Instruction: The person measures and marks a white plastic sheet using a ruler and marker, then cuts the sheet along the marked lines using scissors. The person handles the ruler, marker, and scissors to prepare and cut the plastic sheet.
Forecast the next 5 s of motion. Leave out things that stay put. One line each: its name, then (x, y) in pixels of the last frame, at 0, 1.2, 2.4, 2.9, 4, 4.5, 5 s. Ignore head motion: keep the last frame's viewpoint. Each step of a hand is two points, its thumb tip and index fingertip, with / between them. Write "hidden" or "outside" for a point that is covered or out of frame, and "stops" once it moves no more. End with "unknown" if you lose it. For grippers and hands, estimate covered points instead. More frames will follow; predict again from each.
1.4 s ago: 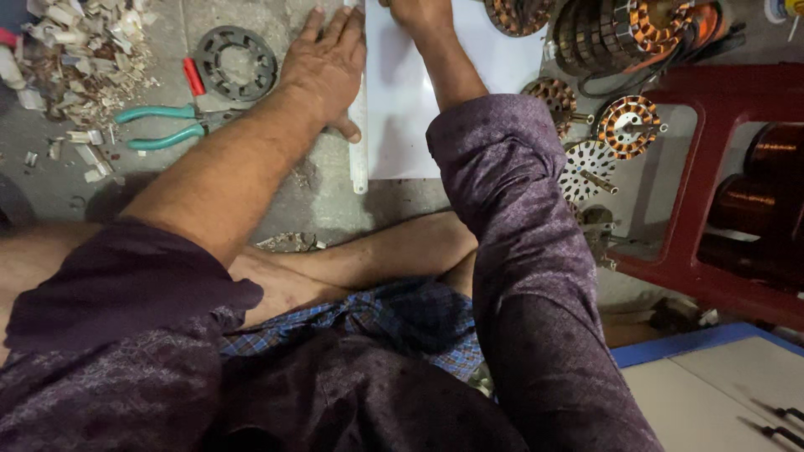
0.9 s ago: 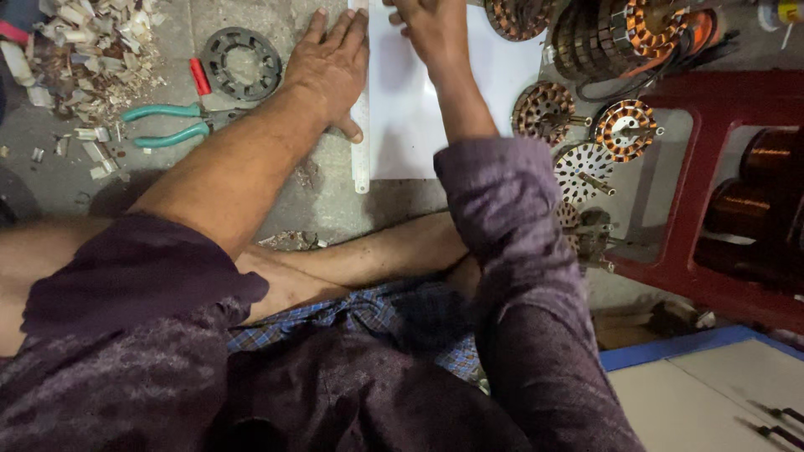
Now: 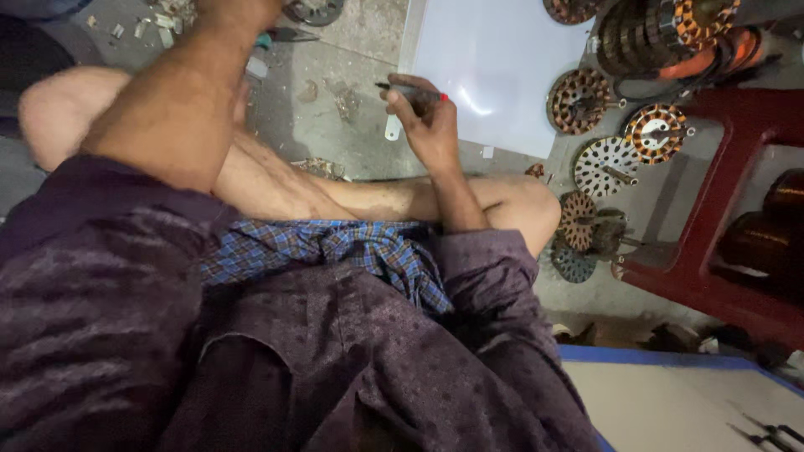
steel ruler: (407, 50) (407, 50) (407, 50) (407, 50) (411, 50) (373, 10) (404, 11)
black marker with red end: (412, 90) (432, 91) (443, 80) (459, 61) (439, 63) (469, 83) (473, 71)
red marker cap: hidden (350, 47) (372, 68) hidden (327, 52) (320, 38) (320, 38)
small white insulation piece: hidden hidden hidden hidden (323, 31) outside outside
left hand: (282, 23)/(275, 12) (345, 42)/(345, 37) (373, 76)/(383, 61) (327, 68)/(334, 64) (328, 34)/(328, 15) outside outside
right hand: (389, 95)/(392, 80) (415, 89)/(416, 66) (417, 72)/(417, 68) (440, 64)/(438, 50) (411, 70)/(425, 50) (424, 81)/(426, 55) (441, 63)/(445, 45)

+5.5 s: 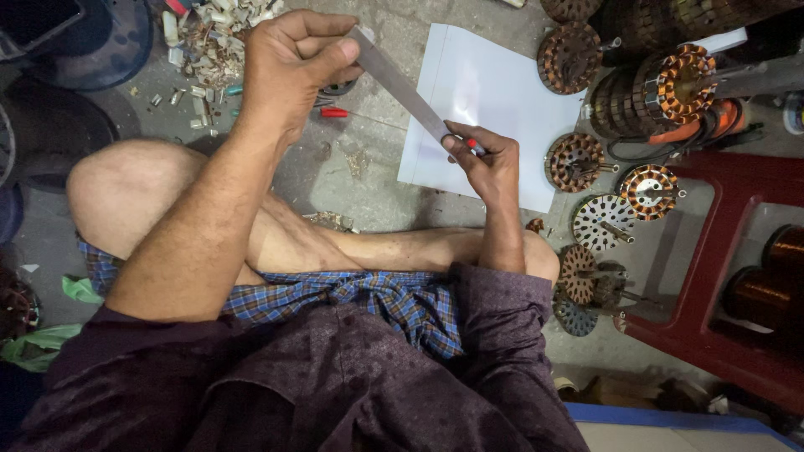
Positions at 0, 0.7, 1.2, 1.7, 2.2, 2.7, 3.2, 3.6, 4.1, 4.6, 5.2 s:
steel ruler: (410, 100) (431, 144) (438, 139) (442, 142) (441, 142) (442, 141) (410, 126) (387, 153) stops
black marker with red end: (474, 147) (465, 119) (490, 115) (497, 110) (493, 108) (492, 104) (472, 125) (451, 140) (415, 125) (448, 120) (460, 116)
red marker cap: (334, 113) (334, 113) (334, 113) (334, 113) (334, 113) (334, 113) (334, 113) (334, 113) (344, 124) (368, 113) (385, 101)
small white insulation piece: (367, 34) (398, 81) (414, 85) (419, 88) (419, 86) (417, 86) hidden hidden hidden hidden hidden
left hand: (351, 44)/(351, 24) (387, 84)/(386, 71) (399, 89)/(400, 77) (404, 92)/(405, 78) (404, 91)/(405, 77) (404, 91)/(404, 77) (342, 44)/(332, 35) (301, 85)/(296, 78) (328, 111)/(326, 105) (365, 111)/(362, 97) (381, 96)/(393, 83)
right hand: (446, 138)/(449, 122) (413, 122)/(415, 93) (425, 124)/(425, 101) (430, 127)/(430, 104) (429, 125)/(428, 105) (431, 123)/(429, 102) (435, 139)/(436, 129) (428, 150)/(440, 139) (393, 122)/(396, 121) (447, 100)/(422, 96) (447, 105)/(448, 92)

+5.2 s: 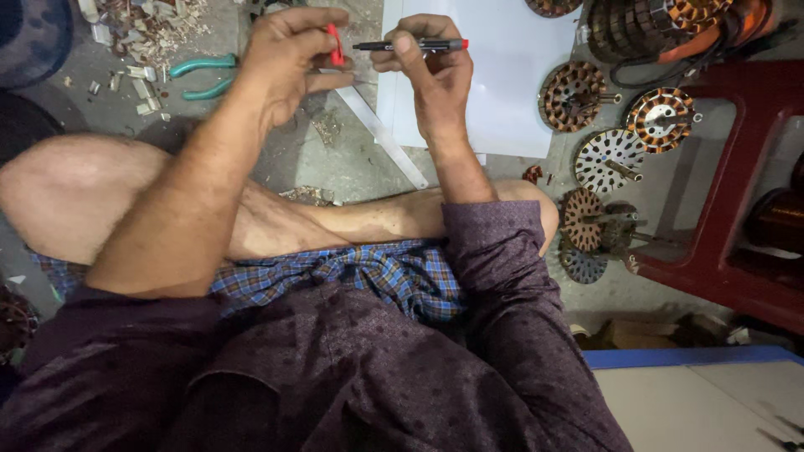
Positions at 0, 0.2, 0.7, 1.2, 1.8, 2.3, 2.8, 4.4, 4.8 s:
white plastic sheet: (484, 65) (484, 65) (484, 65) (484, 65) (484, 65) (484, 65) (469, 96) (417, 74) (392, 55)
steel ruler: (359, 108) (359, 108) (359, 108) (359, 108) (359, 108) (273, 111) (265, 120) stops
black marker with red end: (412, 45) (422, 41) (420, 40) (406, 51) (298, 70) (223, 83) stops
red marker cap: (335, 45) (347, 48) (362, 62) (360, 67) hidden hidden hidden (222, 37) (222, 37)
left hand: (332, 40)/(344, 23) (347, 58)/(362, 30) (358, 70)/(366, 34) (357, 73)/(363, 35) (267, 32)/(273, 18) (332, 119)/(331, 113) (375, 121)/(360, 94) (386, 96)/(402, 38) (375, 88)/(381, 14)
right hand: (404, 39)/(405, 24) (412, 36)/(417, 17) (406, 37)/(405, 35) (385, 47)/(381, 49) (401, 68)/(411, 51) (400, 158)/(395, 60) (394, 133)/(405, 52) outside (502, 287)/(527, 282)

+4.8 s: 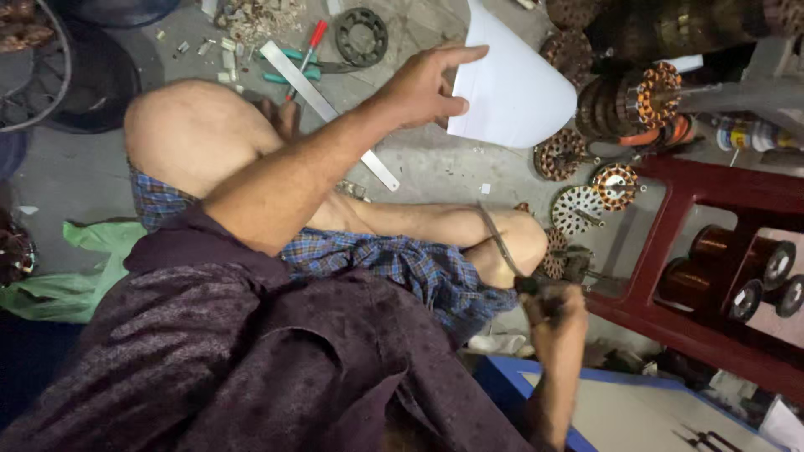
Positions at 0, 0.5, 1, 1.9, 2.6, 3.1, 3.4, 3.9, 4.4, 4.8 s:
white plastic sheet: (509, 88) (428, 73) (434, 28) (441, 31) (445, 31) (400, 55) (399, 77) (457, 101) (524, 119) (485, 152)
dark-handled knife: (505, 251) (421, 183) hidden hidden hidden hidden hidden hidden hidden hidden
black-handled scissors: hidden hidden hidden hidden hidden hidden hidden (495, 263) (512, 273) (523, 279)
left hand: (460, 107)/(483, 51) (443, 120)/(457, 78) (443, 133)/(455, 103) (452, 134)/(461, 106) (454, 132)/(462, 106) (455, 125)/(460, 102) (463, 113)/(466, 88) (479, 86)/(489, 44) (468, 101)/(473, 57) (456, 123)/(445, 114)
right hand: (520, 295)/(543, 293) (440, 193)/(440, 177) (323, 21)/outside outside outside unknown

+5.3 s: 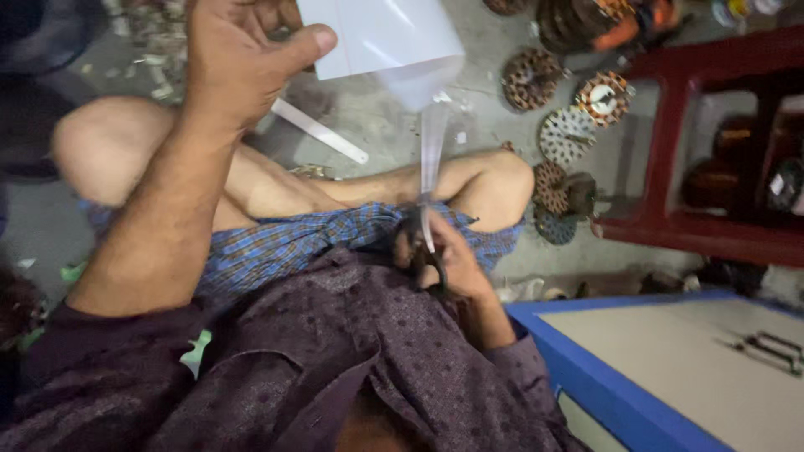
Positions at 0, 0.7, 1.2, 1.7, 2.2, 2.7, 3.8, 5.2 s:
white plastic sheet: (383, 31) (262, 65) (409, 82) (403, 87) (401, 87) (400, 83) (400, 71) (392, 71)
black-handled scissors: (426, 207) (337, 195) (377, 178) (368, 173) (369, 174) (368, 172) (369, 168) (364, 173)
left hand: (323, 45)/(301, 15) (247, 69)/(225, 52) (360, 100)/(355, 64) (354, 103)/(345, 80) (356, 102)/(350, 79) (353, 102)/(350, 62) (352, 101)/(349, 46) (342, 78)/(335, 28)
right hand: (415, 282)/(404, 202) (356, 258)/(335, 178) (365, 227)/(382, 163) (363, 214)/(373, 161) (358, 214)/(375, 158) (358, 216)/(375, 160) (354, 217)/(373, 161) (351, 228)/(369, 168)

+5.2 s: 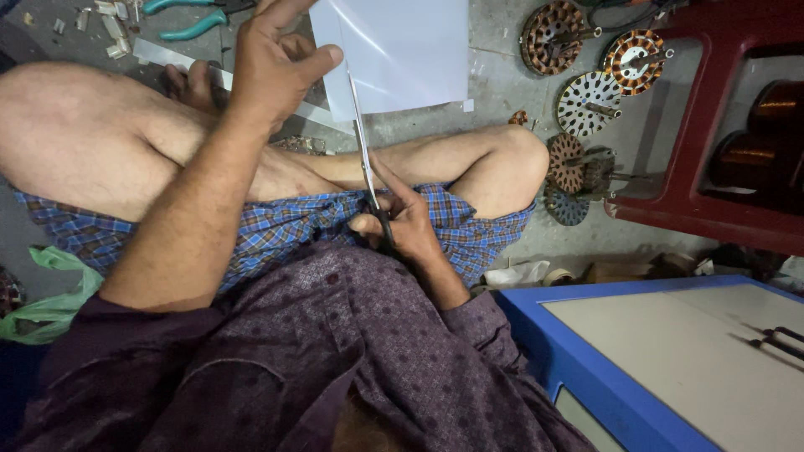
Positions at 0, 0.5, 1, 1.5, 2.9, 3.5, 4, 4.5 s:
white plastic sheet: (396, 44) (402, 56) (402, 52) (401, 51) (389, 71) stops
left hand: (338, 54)/outside (346, 70)/(340, 1) (348, 73)/(341, 0) (347, 71)/(339, 0) (351, 70)/outside (345, 59)/outside (338, 55)/outside (338, 53)/outside
right hand: (353, 225)/(370, 156) (353, 213)/(372, 144) (354, 214)/(374, 146) (353, 214)/(375, 145) (353, 213)/(376, 143) (350, 215)/(372, 145) (352, 205)/(367, 134) (349, 201)/(367, 133)

